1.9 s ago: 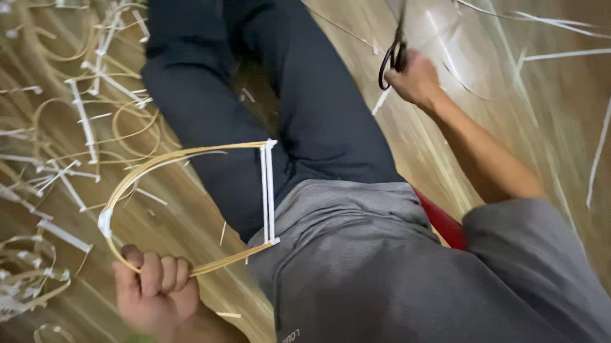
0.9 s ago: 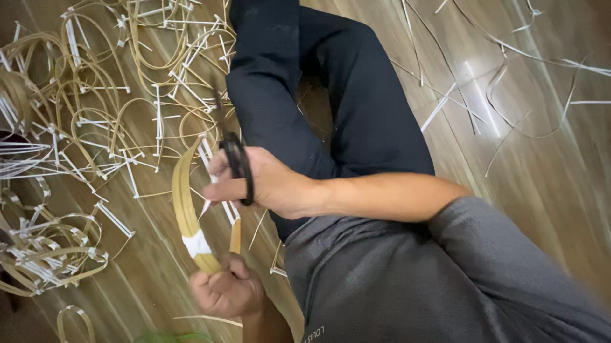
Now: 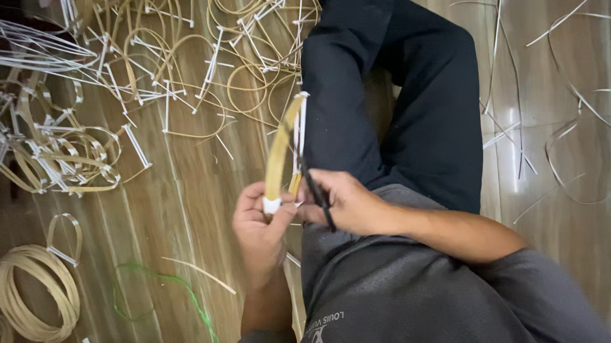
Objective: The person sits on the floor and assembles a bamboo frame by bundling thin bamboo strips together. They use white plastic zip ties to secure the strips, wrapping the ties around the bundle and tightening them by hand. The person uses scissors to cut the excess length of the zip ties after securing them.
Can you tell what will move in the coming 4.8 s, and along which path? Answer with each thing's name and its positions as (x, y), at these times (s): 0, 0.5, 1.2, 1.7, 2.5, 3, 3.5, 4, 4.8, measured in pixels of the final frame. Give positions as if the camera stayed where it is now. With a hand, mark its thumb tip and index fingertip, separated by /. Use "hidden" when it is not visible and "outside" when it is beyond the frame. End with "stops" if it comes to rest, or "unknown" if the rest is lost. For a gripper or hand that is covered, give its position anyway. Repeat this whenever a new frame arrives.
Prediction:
arched bamboo frame with white crossbars: (273, 200) (216, 204) (234, 212) (179, 212) (237, 190) (323, 141) (354, 121) (348, 117) (349, 119)
black scissors: (310, 183) (278, 245) (287, 228) (300, 217) (413, 152) (442, 84) (423, 70) (472, 106) (448, 140)
left hand: (287, 204)/(270, 185) (236, 193)/(204, 187) (249, 199)/(217, 194) (193, 201)/(182, 201) (207, 220)/(217, 228) (285, 174)/(294, 187) (313, 140)/(319, 155) (312, 132)/(316, 140) (312, 124)/(319, 136)
right hand: (296, 215)/(302, 203) (281, 285)/(290, 295) (282, 247)/(292, 271) (285, 246)/(293, 252) (349, 190)/(343, 158) (393, 148)/(396, 135) (407, 136)/(410, 125) (453, 132)/(458, 136) (445, 148)/(447, 151)

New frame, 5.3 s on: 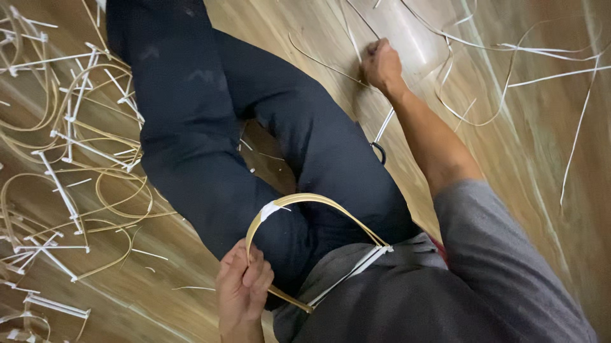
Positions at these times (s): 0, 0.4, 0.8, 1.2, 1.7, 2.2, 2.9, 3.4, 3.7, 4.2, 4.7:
arched bamboo frame with white crossbars: (269, 211) (266, 209) (272, 210) (270, 218) (176, 285) (215, 331) outside (225, 328) (239, 324) (255, 314) (258, 310)
white plastic binding strip: (350, 36) (350, 36) (350, 36) (353, 34) (395, 39) outside outside outside outside outside outside
left hand: (237, 247)/(252, 254) (234, 248)/(250, 259) (240, 251)/(256, 261) (240, 261)/(253, 272) outside/(203, 335) outside outside outside outside outside outside
right hand: (362, 57)/(370, 47) (374, 59)/(378, 47) (365, 71)/(376, 58) (362, 82)/(360, 75) (405, 129)/(387, 129) outside (392, 318)/(390, 300) outside outside outside outside

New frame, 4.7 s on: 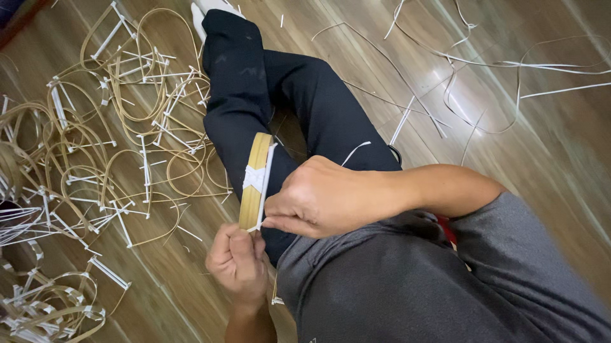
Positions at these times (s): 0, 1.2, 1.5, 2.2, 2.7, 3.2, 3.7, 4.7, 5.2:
arched bamboo frame with white crossbars: (254, 178) (271, 182) (283, 183) (290, 182) (288, 182) (282, 180) (331, 198) (316, 142) (242, 131)
white plastic binding strip: (260, 227) (272, 222) (278, 228) (285, 228) (282, 228) (279, 224) (266, 226) (258, 285) (297, 222)
left hand: (237, 231)/(253, 230) (255, 231)/(269, 234) (263, 230)/(272, 236) (270, 229)/(280, 243) (266, 231)/(276, 243) (262, 228)/(272, 239) (291, 236)/(301, 245) (285, 196)/(282, 188) (227, 181)/(242, 192)
right hand: (271, 228)/(283, 220) (279, 226)/(288, 228) (285, 232)/(300, 229) (293, 231)/(305, 227) (290, 230)/(298, 223) (286, 226)/(297, 219) (256, 217)/(252, 213) (271, 251)/(234, 237) (285, 189)/(268, 198)

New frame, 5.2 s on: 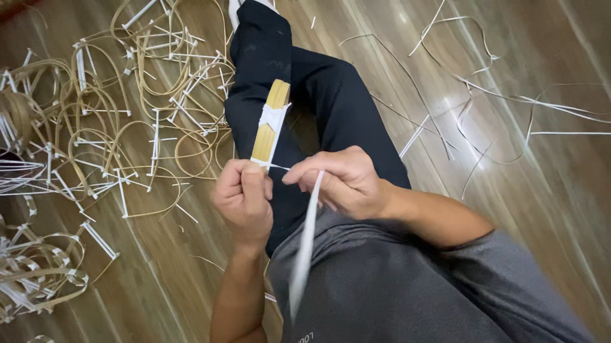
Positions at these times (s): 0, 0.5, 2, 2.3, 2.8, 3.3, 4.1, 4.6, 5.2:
arched bamboo frame with white crossbars: (272, 118) (287, 139) (335, 153) (309, 134) (288, 123) (273, 145) (250, 145) (324, 172) (246, 133)
white plastic binding strip: (311, 214) (340, 220) (283, 182) (255, 178) (245, 221) (270, 230) (270, 194) (255, 204) (285, 250)
left hand: (250, 165)/(262, 178) (262, 180)/(272, 193) (296, 201)/(309, 202) (291, 189)/(299, 189) (290, 182)/(289, 178) (256, 188)/(263, 202) (254, 194)/(247, 200) (283, 220)/(298, 210) (262, 193)/(262, 187)
right hand: (309, 178)/(290, 185) (309, 165)/(293, 179) (275, 176)/(273, 169) (303, 177)/(298, 153) (283, 217)/(269, 200) (299, 202)/(288, 195) (283, 203)/(280, 197) (255, 198)/(245, 186) (289, 231)/(272, 221)

